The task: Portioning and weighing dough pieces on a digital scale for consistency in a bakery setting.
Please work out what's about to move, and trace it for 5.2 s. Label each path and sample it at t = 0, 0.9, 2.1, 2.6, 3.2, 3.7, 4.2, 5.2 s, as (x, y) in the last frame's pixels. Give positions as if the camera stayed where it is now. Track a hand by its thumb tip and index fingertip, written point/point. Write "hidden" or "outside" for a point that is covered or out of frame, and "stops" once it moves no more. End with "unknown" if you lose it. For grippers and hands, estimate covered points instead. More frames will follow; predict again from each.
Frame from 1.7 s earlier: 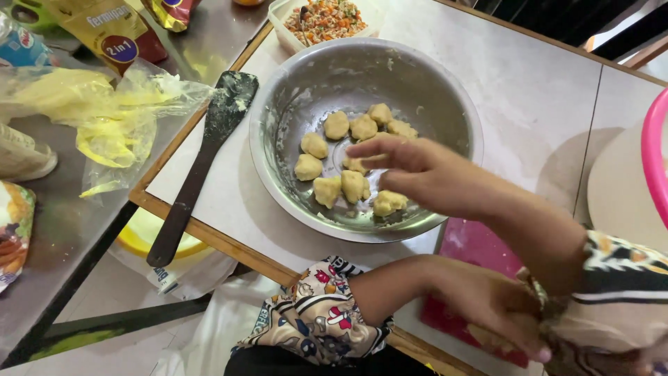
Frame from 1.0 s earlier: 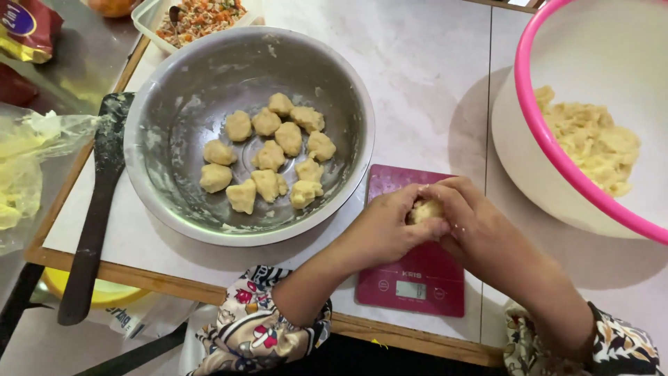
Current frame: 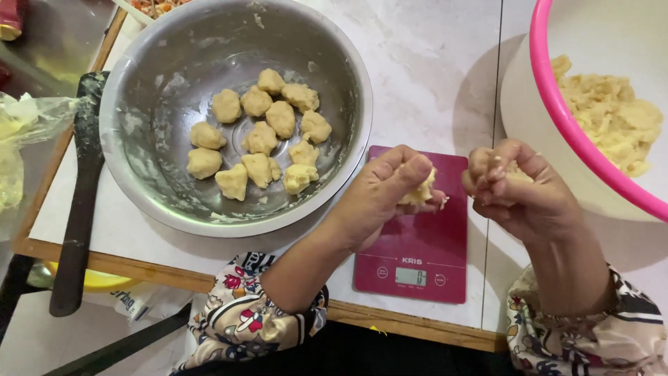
dough portion: (514, 180) (509, 177) (433, 208) (433, 208) (433, 208) (429, 214) stops
dough portion: (420, 188) (404, 166) (399, 164) (399, 162) (404, 179) (413, 181) (422, 183) (405, 170)
left hand: (426, 165)/(425, 174) (435, 190)/(427, 152) (430, 188)/(425, 152) (425, 184)/(421, 149) (429, 197)/(426, 175) (421, 225)/(422, 204) (443, 185)/(441, 177) (425, 172)/(427, 162)
right hand: (492, 189)/(503, 180) (501, 168)/(508, 153) (524, 153)/(531, 152) (521, 154)/(528, 156) (453, 230)/(450, 208) (440, 226)/(447, 220) (447, 193)/(445, 187) (447, 215)/(438, 193)

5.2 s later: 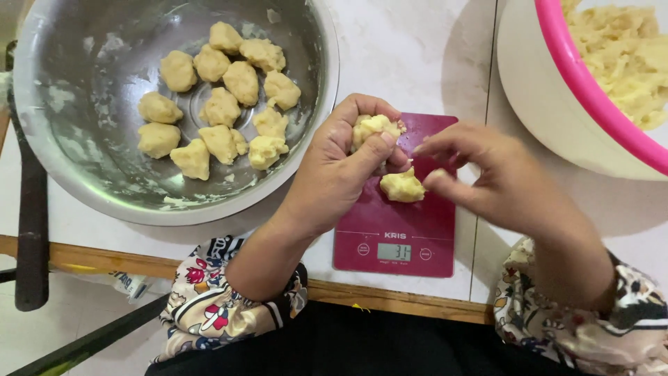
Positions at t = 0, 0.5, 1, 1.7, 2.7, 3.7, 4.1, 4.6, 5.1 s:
dough portion: (402, 187) (460, 110) (205, 93) (215, 90) stops
dough portion: (376, 133) (419, 207) (415, 243) hidden (403, 185) stops
large handful of dough: hidden hidden hidden hidden hidden hidden hidden (617, 47) (531, 72)
left hand: (393, 134)/(397, 121) (429, 230)/(445, 217) (403, 264)/(399, 273) (323, 108)/(374, 71) (311, 135)/(359, 98) (355, 120)/(385, 111) (358, 119)/(380, 112) (372, 121)/(385, 112) (408, 141)/(421, 104)
right hand: (427, 182)/(417, 157) (479, 64)/(465, 92) (212, 105)/(171, 73) (424, 118)/(413, 115) (579, 95)/(622, 5) (563, 58)/(630, 59) (581, 91)/(575, 29) (595, 70)/(611, 41) unknown

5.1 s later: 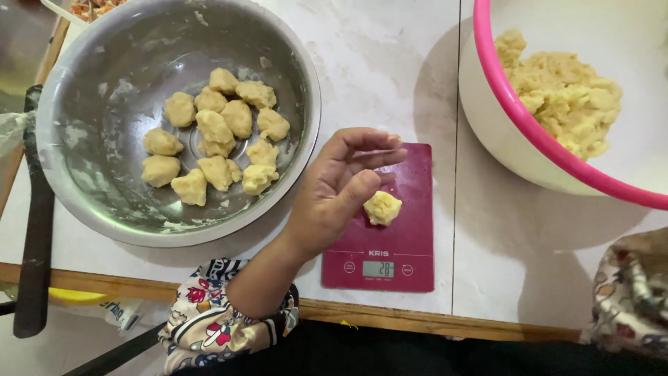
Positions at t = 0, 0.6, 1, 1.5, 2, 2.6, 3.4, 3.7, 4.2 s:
large handful of dough: (484, 110) (336, 155) (352, 169) (348, 174) (339, 170) (340, 171) (338, 167) (342, 167) (344, 165)
left hand: (373, 172)/(385, 141) (368, 166)/(364, 124) (387, 185)/(382, 157) (378, 183)/(368, 156) (370, 182)/(359, 154) (367, 183)/(356, 154) (369, 177)/(361, 145) stops

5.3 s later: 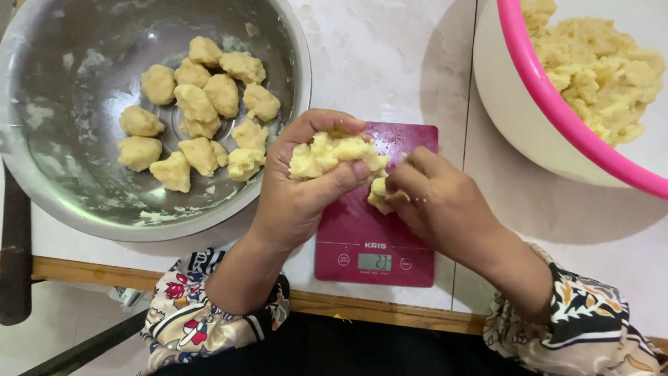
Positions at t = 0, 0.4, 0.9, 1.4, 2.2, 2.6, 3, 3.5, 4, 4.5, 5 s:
large handful of dough: (334, 156) (360, 167) (363, 167) (360, 169) (326, 161) (323, 162) (321, 161) (319, 158) (316, 156) (315, 157) (311, 158)
left hand: (367, 167)/(358, 134) (389, 181)/(381, 146) (395, 183)/(388, 146) (391, 189)/(380, 150) (361, 181)/(344, 137) (356, 180)/(339, 136) (354, 178)/(337, 134) (352, 177)/(335, 131) (348, 176)/(331, 129) (346, 174)/(329, 127) (344, 176)/(323, 131)
right hand: (387, 195)/(399, 197) (406, 185)/(420, 149) (399, 184)/(410, 172) (423, 181)/(425, 171) (409, 192)/(403, 182) (394, 205)/(394, 200) (389, 201)/(395, 192) (386, 203)/(377, 180) (399, 201)/(392, 192) (390, 205)/(388, 186) (401, 190)/(405, 157)

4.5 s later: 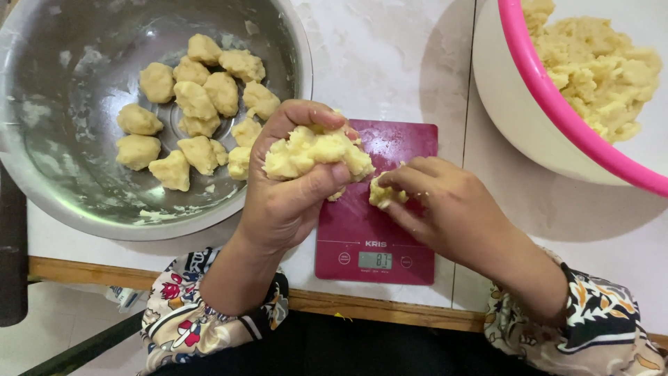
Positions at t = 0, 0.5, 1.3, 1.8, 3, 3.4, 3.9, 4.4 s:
dough portion: (385, 191) (385, 191) (385, 191) hidden (429, 105) (209, 23) (217, 32) (217, 32)
large handful of dough: (316, 154) (313, 155) (313, 158) (291, 158) (356, 221) (377, 228) (354, 145) (377, 174)
left hand: (348, 171)/(331, 124) (346, 173)/(325, 127) (346, 177)/(324, 128) (328, 172)/(308, 126) (385, 263)/(390, 216) (385, 271)/(410, 232) (355, 148)/(362, 113) (396, 191)/(385, 173)
right hand: (389, 203)/(387, 184) (402, 187)/(405, 155) (430, 163)/(428, 156) (347, 192)/(342, 179) (416, 28)/(417, 84) (204, 37)/outside (360, 192)/(330, 89) (385, 208)/(373, 142)

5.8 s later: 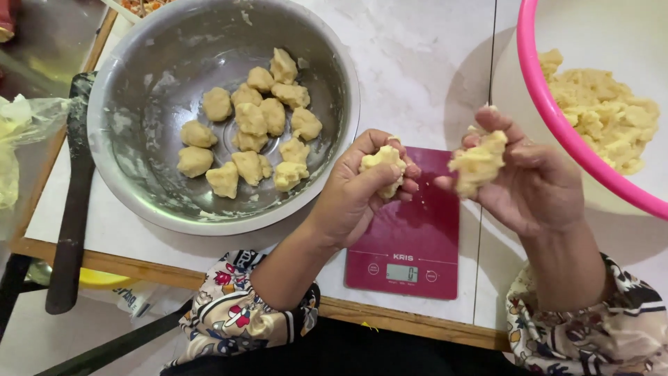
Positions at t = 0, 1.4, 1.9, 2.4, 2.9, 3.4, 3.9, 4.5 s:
large handful of dough: (383, 169) (361, 163) (358, 160) (361, 163) (390, 183) (393, 183) (396, 182) (380, 178)
dough portion: (478, 164) (397, 204) (397, 197) (397, 197) (399, 201) (403, 205) (402, 206) (406, 199)
left hand: (400, 171)/(397, 152) (374, 170)/(383, 135) (371, 166)/(374, 143) (374, 171)/(377, 151) (408, 214)/(407, 176) (419, 220)/(406, 181) (419, 179)/(424, 172) (410, 197)/(406, 173)
right hand: (534, 142)/(531, 141) (420, 214)/(407, 197) (476, 163)/(481, 155) (418, 206)/(403, 172) (415, 209)/(413, 197) (446, 177)/(445, 169) (417, 201)/(454, 164) (414, 215)/(400, 178)

